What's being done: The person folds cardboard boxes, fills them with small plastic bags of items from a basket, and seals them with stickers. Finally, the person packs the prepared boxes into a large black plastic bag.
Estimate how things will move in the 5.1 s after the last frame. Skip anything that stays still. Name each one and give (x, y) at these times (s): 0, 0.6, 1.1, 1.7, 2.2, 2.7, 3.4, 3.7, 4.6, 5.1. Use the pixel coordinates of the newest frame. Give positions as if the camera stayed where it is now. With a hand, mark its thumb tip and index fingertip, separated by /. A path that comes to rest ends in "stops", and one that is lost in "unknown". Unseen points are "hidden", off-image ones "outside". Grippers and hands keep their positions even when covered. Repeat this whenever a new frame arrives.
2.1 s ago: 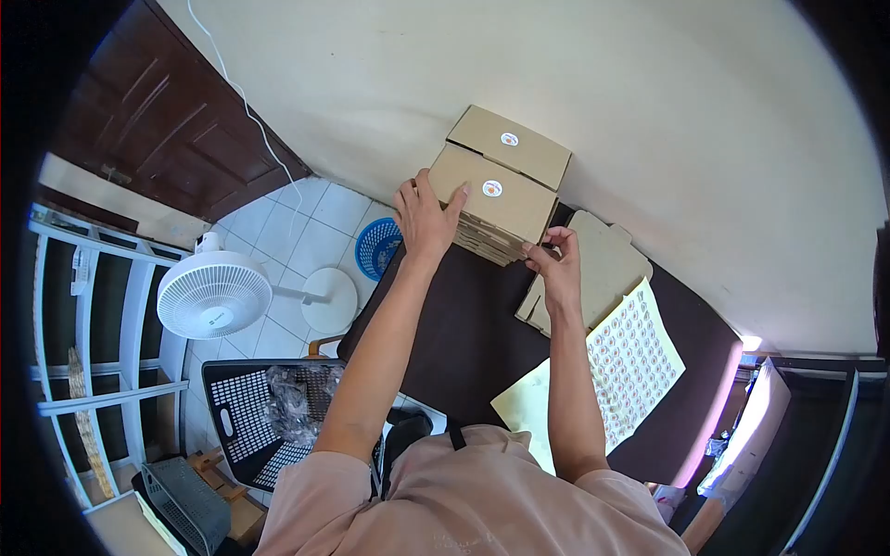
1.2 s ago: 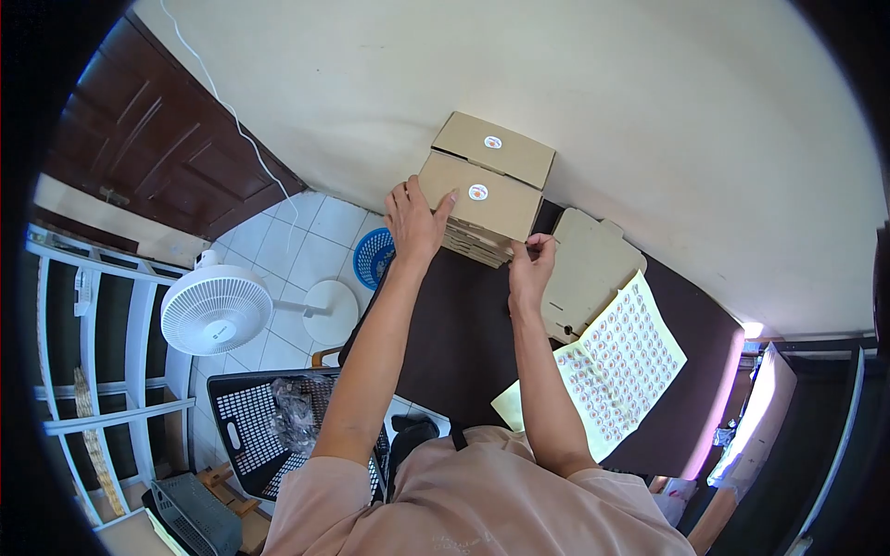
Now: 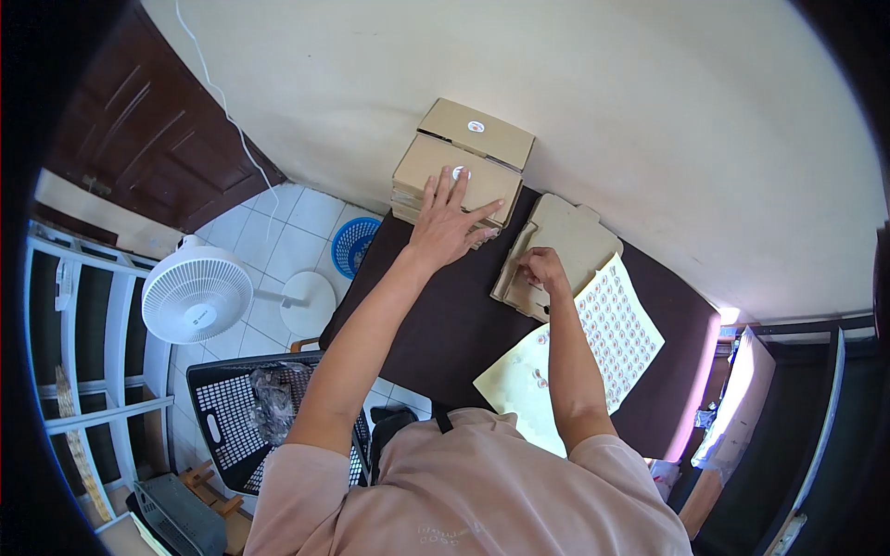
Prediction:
foldable brown cardboard box: (563, 254) (598, 246) (410, 348) (403, 343) (403, 335) (402, 337) (400, 331) (400, 331) (400, 329) (411, 348)
left hand: (490, 227)/(502, 198) (458, 195)/(453, 160) (363, 351)/(352, 341) (360, 399)/(371, 385) (381, 380)/(386, 373) (388, 387)/(386, 383) (393, 381)/(381, 382) (398, 387)/(386, 383) (377, 376)/(358, 365) (366, 351)/(360, 346)
right hand: (516, 258)/(522, 263) (590, 261)/(591, 275) (390, 371)/(388, 366) (465, 375)/(457, 372) (446, 358)/(441, 348) (441, 376)/(437, 369) (442, 383)/(439, 367) (449, 379)/(441, 363) (449, 342)/(456, 338) (449, 316)/(449, 311)

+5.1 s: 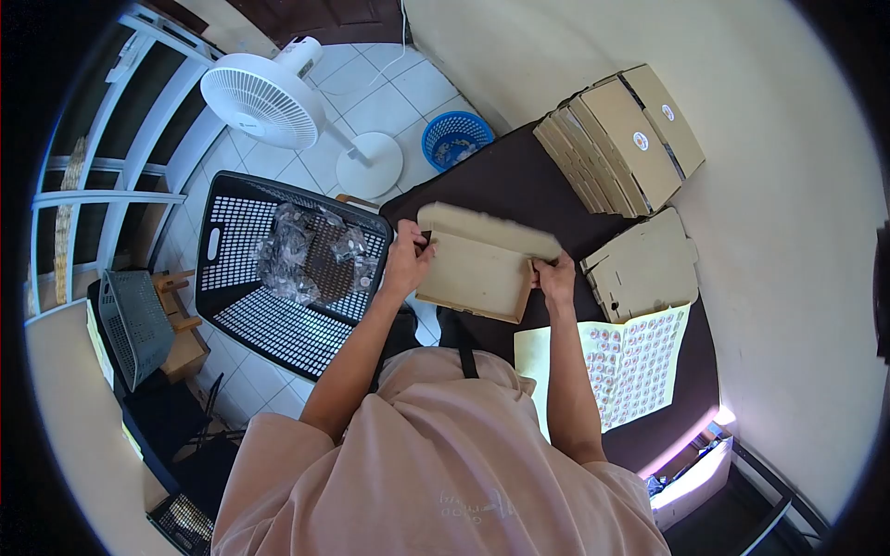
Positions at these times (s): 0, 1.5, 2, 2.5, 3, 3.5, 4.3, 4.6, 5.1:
foldable brown cardboard box: (480, 267) (547, 187) stops
small clear plastic bag of items: hidden hidden (303, 276) (312, 287) (314, 303) (358, 294) (561, 213) (558, 219) (557, 223)
small clear plastic bag of items: hidden hidden hidden hidden (275, 272) (272, 302) (483, 181) (537, 193) (553, 198)
left hand: (433, 245)/(429, 236) (230, 333)/(245, 337) (246, 348)/(254, 353) (293, 295)/(283, 279) (281, 296)/(282, 288) (253, 300)/(251, 299) (491, 163)/(494, 155) (556, 185)/(559, 173) (536, 214)/(545, 205)
right hand: (533, 258)/(535, 253) (298, 294)/(308, 290) (303, 287)/(310, 271) (303, 290)/(308, 283) (314, 313)/(314, 296) (360, 287)/(358, 280) (577, 209)/(579, 208) (569, 221)/(585, 204) (565, 224)/(568, 216)

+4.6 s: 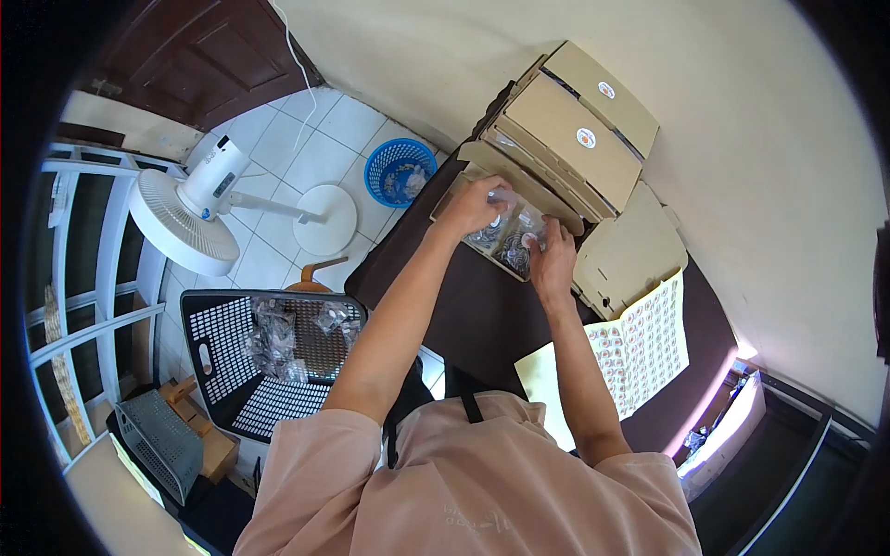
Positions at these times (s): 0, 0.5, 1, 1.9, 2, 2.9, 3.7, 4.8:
small clear plastic bag of items: (521, 243) (522, 247) (492, 250) hidden hidden hidden hidden hidden
small clear plastic bag of items: (491, 222) (510, 222) (489, 225) (489, 225) (489, 225) (489, 225) (489, 225) hidden
small clear plastic bag of items: hidden hidden hidden (281, 341) (280, 341) (235, 414) (241, 425) (419, 251)
small clear plastic bag of items: hidden hidden hidden (325, 319) (325, 319) (325, 319) (277, 337) (521, 243)
left hand: (508, 208)/(508, 193) (497, 245)/(503, 231) (376, 315)/(367, 301) (288, 335)/(277, 347) (279, 336)/(287, 347) (229, 427)/(231, 403) (237, 427)/(227, 415) (401, 239)/(403, 228)
right hand: (533, 241)/(544, 219) (530, 246)/(530, 237) (496, 250)/(498, 237) (370, 405)/(376, 404) (373, 411)/(380, 409) (296, 364)/(298, 356) (264, 349)/(268, 345) (537, 236)/(536, 231)

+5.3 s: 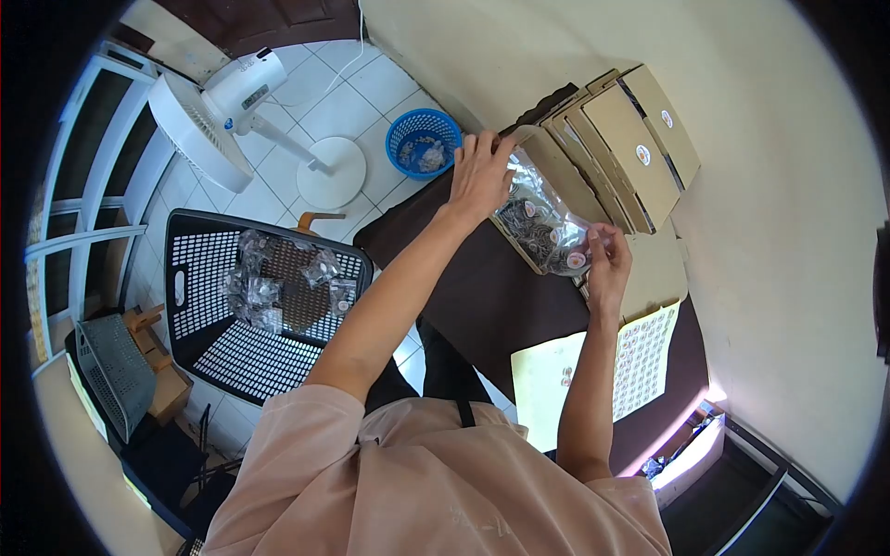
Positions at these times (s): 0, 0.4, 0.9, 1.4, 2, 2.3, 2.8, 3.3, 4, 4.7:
small clear plastic bag of items: (520, 192) (513, 181) (502, 185) stops
small clear plastic bag of items: (569, 250) (543, 233) (543, 228) (548, 231) (553, 227) (464, 252) (379, 272) (379, 272) hidden hidden
small clear plastic bag of items: hidden hidden hidden hidden (261, 292) (264, 291) (266, 333) (288, 342) (484, 255) (529, 211)
small clear plastic bag of items: hidden hidden hidden hidden hidden hidden hidden (242, 306) (235, 325) (369, 252)
left hand: (506, 164)/(509, 144) (496, 210)/(503, 193) (397, 260)/(399, 244) (282, 332)/(276, 321) (255, 308)/(244, 300) (258, 293)/(258, 292) (240, 334)/(251, 340) (247, 313)/(237, 313) (227, 332)/(226, 326) (355, 247)/(358, 237)
right hand: (592, 230)/(590, 227) (559, 211)/(551, 205) (554, 236)/(561, 217) (563, 243)/(555, 226) (565, 247)/(554, 221) (482, 269)/(479, 240) (278, 344)/(277, 321) (282, 342)/(276, 345) (470, 274)/(479, 258) (539, 225)/(543, 196)

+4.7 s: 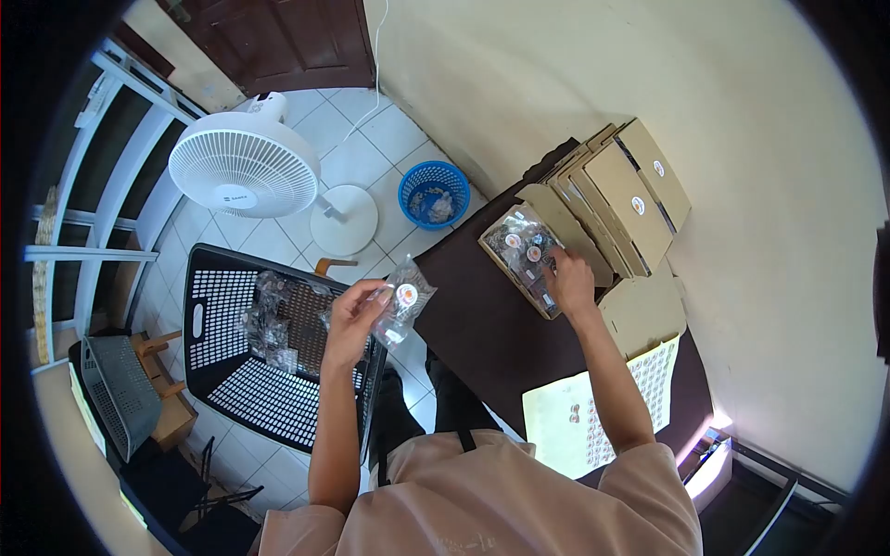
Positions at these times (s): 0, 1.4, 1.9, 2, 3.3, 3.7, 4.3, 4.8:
small clear plastic bag of items: (537, 261) (563, 281) stops
small clear plastic bag of items: (400, 300) (517, 234) stops
small clear plastic bag of items: hidden hidden hidden hidden (284, 360) (290, 358) (279, 399) (278, 393)
left hand: (386, 295)/(388, 286) (500, 257)/(502, 235) (502, 278)/(507, 257) (499, 280)/(504, 259) (269, 359)/(260, 354) (276, 356)/(276, 358) (258, 387)/(268, 383) (263, 402)/(264, 390)
right hand: (546, 274)/(550, 247) (531, 248)/(543, 224) (530, 250)/(529, 231) (529, 254)/(530, 235) (379, 390)/(385, 389) (363, 397)/(367, 396) (262, 404)/(246, 372) (278, 384)/(279, 381)

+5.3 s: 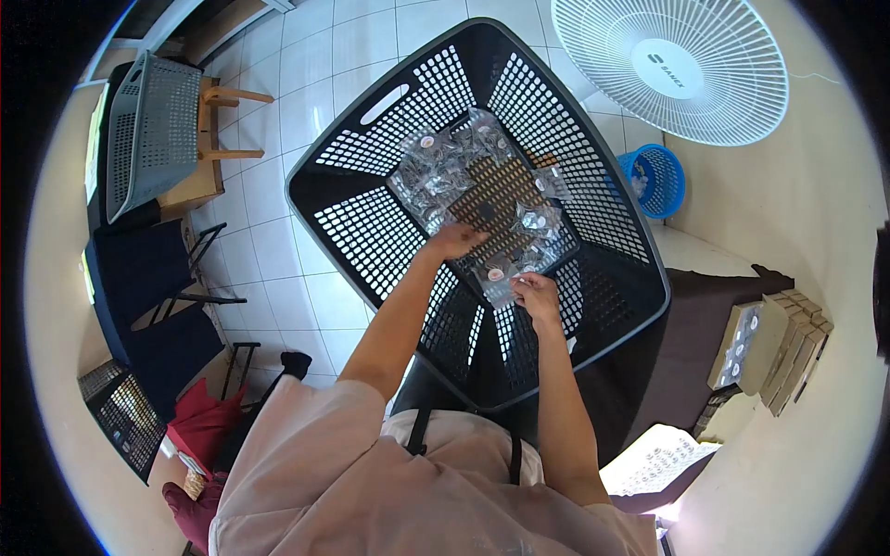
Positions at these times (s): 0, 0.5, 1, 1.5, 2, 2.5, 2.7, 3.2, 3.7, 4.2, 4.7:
small clear plastic bag of items: (438, 220) (448, 225) (578, 339) (690, 443) (747, 459) (759, 442) (759, 430) (767, 385) stops
left hand: (491, 247)/(484, 245) (450, 228)/(453, 221) (545, 333)/(561, 326) (620, 356)/(642, 328) (704, 394)/(703, 383) (732, 404)/(730, 381) (734, 403)/(734, 382) (753, 349)/(759, 341) (754, 341)/(764, 336) (732, 368)/(740, 359) (718, 382)/(731, 366)
right hand: (511, 281)/(511, 281) (520, 294)/(540, 274) (604, 305)/(548, 307) (686, 388)/(680, 363) (723, 429)/(733, 413) (741, 422)/(752, 411) (741, 414)/(749, 402) (737, 379)/(745, 368) (740, 369)/(754, 366) (746, 359)/(756, 352) (746, 357)/(757, 347)

